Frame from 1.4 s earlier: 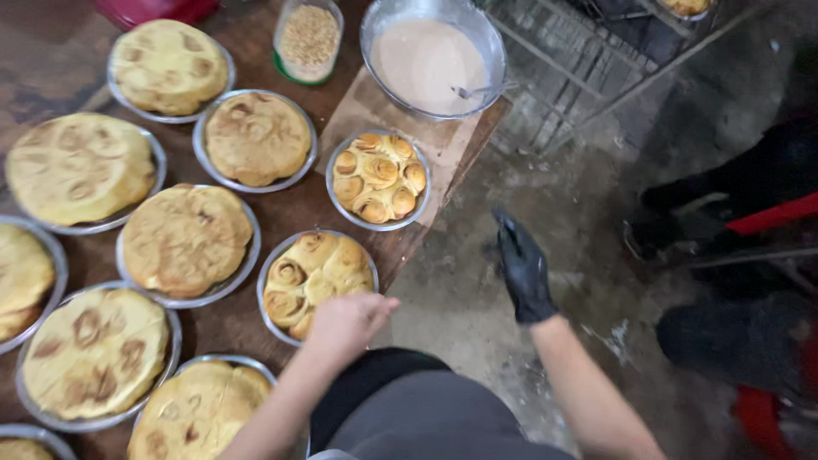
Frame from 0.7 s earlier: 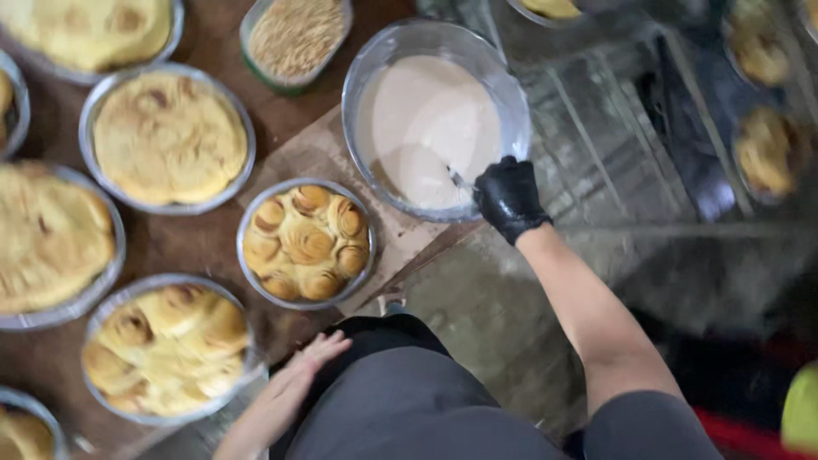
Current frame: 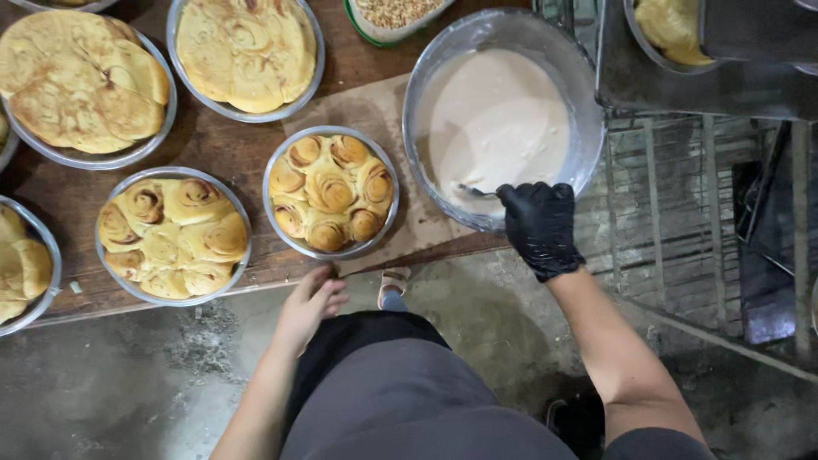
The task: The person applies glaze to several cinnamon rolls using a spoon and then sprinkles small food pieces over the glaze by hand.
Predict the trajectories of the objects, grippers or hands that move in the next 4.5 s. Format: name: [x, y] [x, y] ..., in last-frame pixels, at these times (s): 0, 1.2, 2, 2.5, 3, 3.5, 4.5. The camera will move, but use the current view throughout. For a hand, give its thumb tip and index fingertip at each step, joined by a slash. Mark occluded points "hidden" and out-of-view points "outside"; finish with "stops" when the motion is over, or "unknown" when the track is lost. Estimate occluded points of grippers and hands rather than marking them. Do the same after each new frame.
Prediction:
small round metal pan of cinnamon rolls: [331, 192] [350, 220] [351, 206] [345, 213] [343, 213] [359, 206] [354, 216]
metal spoon: [483, 193] [357, 201] [456, 193] [340, 220] [357, 240] [462, 193] [372, 243]
left hand: [329, 284]/[330, 269] [324, 273]/[327, 271] [301, 266]/[289, 245] [323, 267]/[324, 256] [306, 254]/[311, 247] [302, 254]/[297, 240] [311, 251]/[311, 251]
right hand: [512, 200]/[503, 196] [400, 207]/[381, 192] [481, 199]/[482, 191] [381, 235]/[359, 216] [407, 251]/[380, 235] [491, 197]/[482, 187] [415, 259]/[386, 236]

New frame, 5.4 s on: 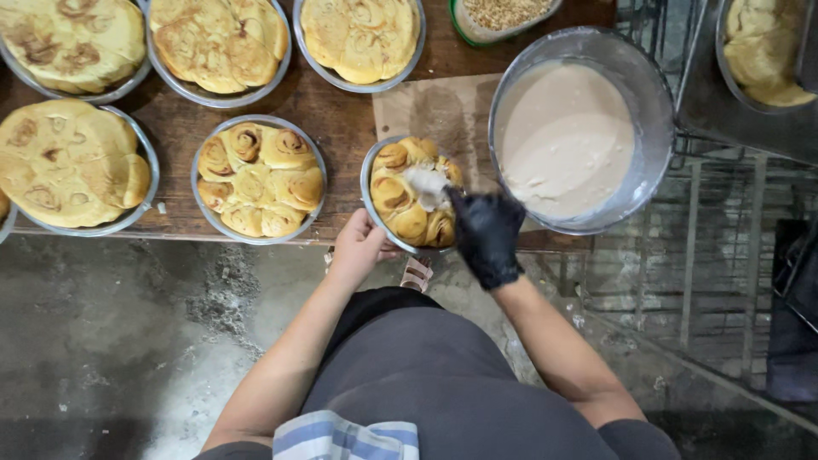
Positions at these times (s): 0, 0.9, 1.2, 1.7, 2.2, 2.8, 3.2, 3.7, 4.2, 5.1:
small round metal pan of cinnamon rolls: [417, 194] [422, 182] [419, 182] [410, 190] [404, 186] [415, 178] [424, 184] [415, 185] [403, 183] [418, 181]
metal spoon: [440, 189] [529, 178] [518, 182] [434, 187] [436, 199] [533, 196] [455, 192] [431, 198] [426, 213] [539, 198]
left hand: [384, 228]/[384, 228] [368, 223]/[365, 207] [393, 228]/[394, 223] [399, 232]/[398, 226] [404, 230]/[404, 218] [363, 223]/[356, 204] [403, 232]/[402, 224] [399, 229]/[401, 218] [395, 224]/[395, 219] [368, 221]/[369, 216]
right hand: [466, 207]/[446, 186] [560, 191]/[545, 183] [541, 207]/[528, 193] [460, 212]/[453, 199] [464, 223]/[451, 201] [558, 205]/[548, 197] [490, 206]/[480, 197] [470, 214]/[452, 197] [458, 241]/[445, 213] [562, 212]/[556, 201]

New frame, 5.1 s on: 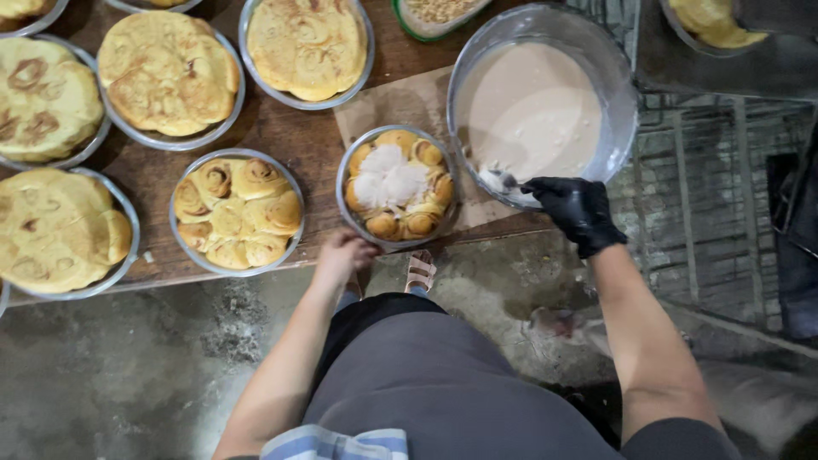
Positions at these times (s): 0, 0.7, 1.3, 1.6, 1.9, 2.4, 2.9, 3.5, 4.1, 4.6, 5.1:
metal spoon: [513, 183] [418, 199] [425, 219] [423, 202] [430, 209] [504, 175] [422, 196] [423, 189] [498, 163] [456, 184] [418, 188]
left hand: [354, 232]/[354, 227] [387, 229]/[387, 225] [380, 227]/[382, 227] [384, 232]/[384, 228] [381, 233]/[383, 226] [339, 224]/[339, 216] [377, 231]/[374, 227] [380, 232]/[375, 230] [356, 235]/[356, 225] [373, 229]/[369, 227] [374, 229]/[372, 217]
right hand: [537, 192]/[529, 182] [444, 232]/[431, 203] [459, 248]/[441, 223] [453, 221]/[435, 202] [465, 221]/[446, 207] [531, 185]/[520, 178] [449, 222]/[432, 205] [456, 202]/[438, 194] [519, 188]/[513, 189] [491, 198]/[478, 184] [449, 192]/[431, 185]

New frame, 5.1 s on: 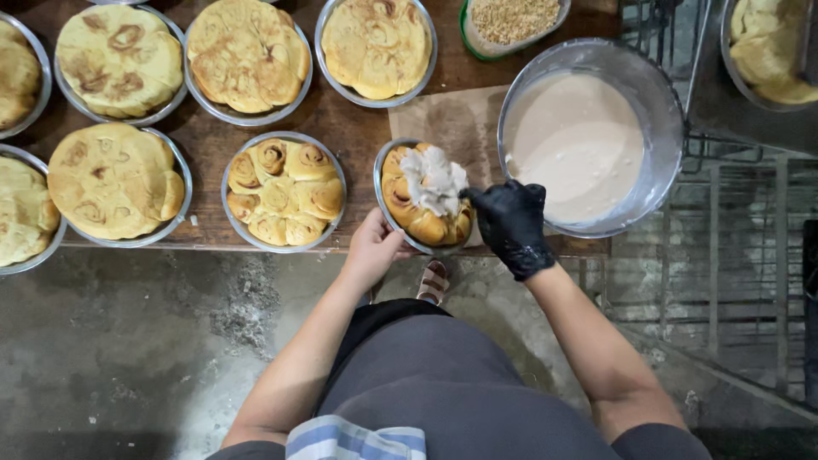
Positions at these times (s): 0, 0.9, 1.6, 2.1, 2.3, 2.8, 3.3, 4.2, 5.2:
metal spoon: [454, 193] [530, 188] [457, 189] [449, 213] [464, 199] [537, 170] [486, 199] [465, 209] [535, 187]
left hand: [403, 228]/[403, 217] [375, 222]/[378, 214] [405, 223]/[403, 214] [400, 224]/[396, 220] [400, 221]/[397, 218] [377, 216]/[377, 216] [399, 237]/[399, 228] [407, 227]/[407, 220] [401, 240]/[398, 234]
right hand: [483, 201]/[467, 192] [542, 209]/[528, 196] [479, 210]/[458, 191] [488, 227]/[465, 216] [499, 212]/[478, 200] [563, 192]/[550, 183] [521, 221]/[511, 203] [488, 224]/[471, 213] [553, 205]/[541, 193]

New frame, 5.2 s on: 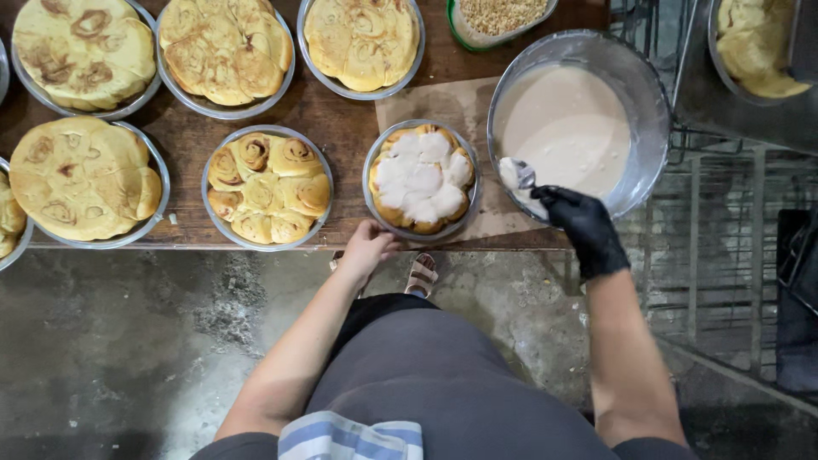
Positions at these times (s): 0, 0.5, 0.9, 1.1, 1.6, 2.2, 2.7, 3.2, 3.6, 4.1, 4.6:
metal spoon: [527, 183] [440, 212] [437, 205] [457, 204] [490, 217] [479, 186] [451, 189] [443, 172] [446, 179] [448, 207] [515, 170]
left hand: [391, 236]/[388, 229] [409, 223]/[406, 217] [410, 226]/[407, 217] [408, 224]/[404, 219] [391, 214]/[388, 204] [377, 210]/[375, 204] [397, 219]/[389, 216] [374, 203]/[366, 200] [363, 198]/[352, 177] [387, 227]/[388, 221] [404, 225]/[404, 221]
right hand: [545, 201]/[533, 189] [474, 240]/[450, 211] [466, 231]/[445, 208] [488, 216]/[464, 200] [523, 221]/[518, 220] [514, 206]/[504, 189] [474, 204]/[458, 193] [480, 177]/[459, 173] [486, 194]/[461, 178] [487, 225]/[465, 206] [535, 186]/[527, 176]

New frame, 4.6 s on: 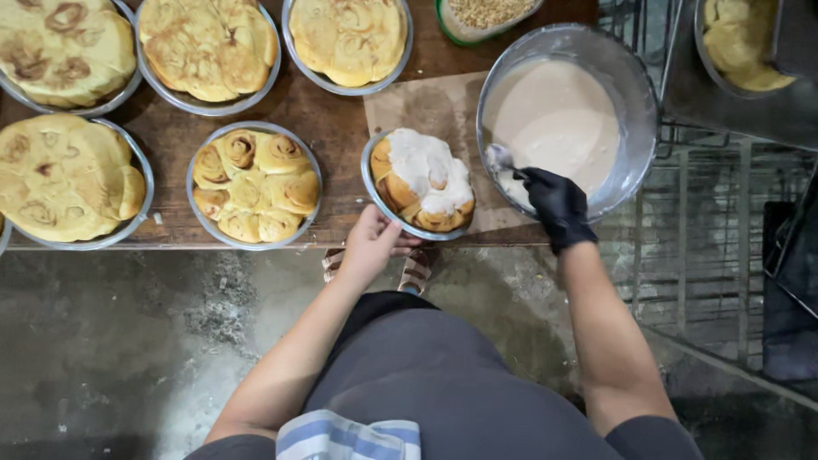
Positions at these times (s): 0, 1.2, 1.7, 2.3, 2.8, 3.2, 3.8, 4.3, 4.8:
small round metal pan of cinnamon rolls: [418, 184] [411, 182] [412, 180] [405, 191] [403, 191] [415, 193] [412, 192] [413, 188] [416, 186]
metal spoon: [507, 166] [448, 196] [439, 208] [452, 195] [444, 203] [462, 213] [446, 210] [442, 219] [455, 238]
left hand: [396, 222]/[397, 217] [387, 208]/[388, 203] [381, 207]/[383, 198] [369, 216]/[371, 209] [358, 214]/[358, 213] [388, 228]/[388, 223] [402, 237]/[406, 228] [394, 221]/[397, 217] [378, 192]/[378, 196]
right hand: [528, 182]/[519, 172] [492, 204]/[464, 195] [484, 215]/[453, 209] [495, 218]/[470, 197] [486, 221]/[456, 197] [495, 237]/[482, 209] [462, 235]/[463, 209] [475, 254]/[459, 228] [484, 277]/[470, 245]

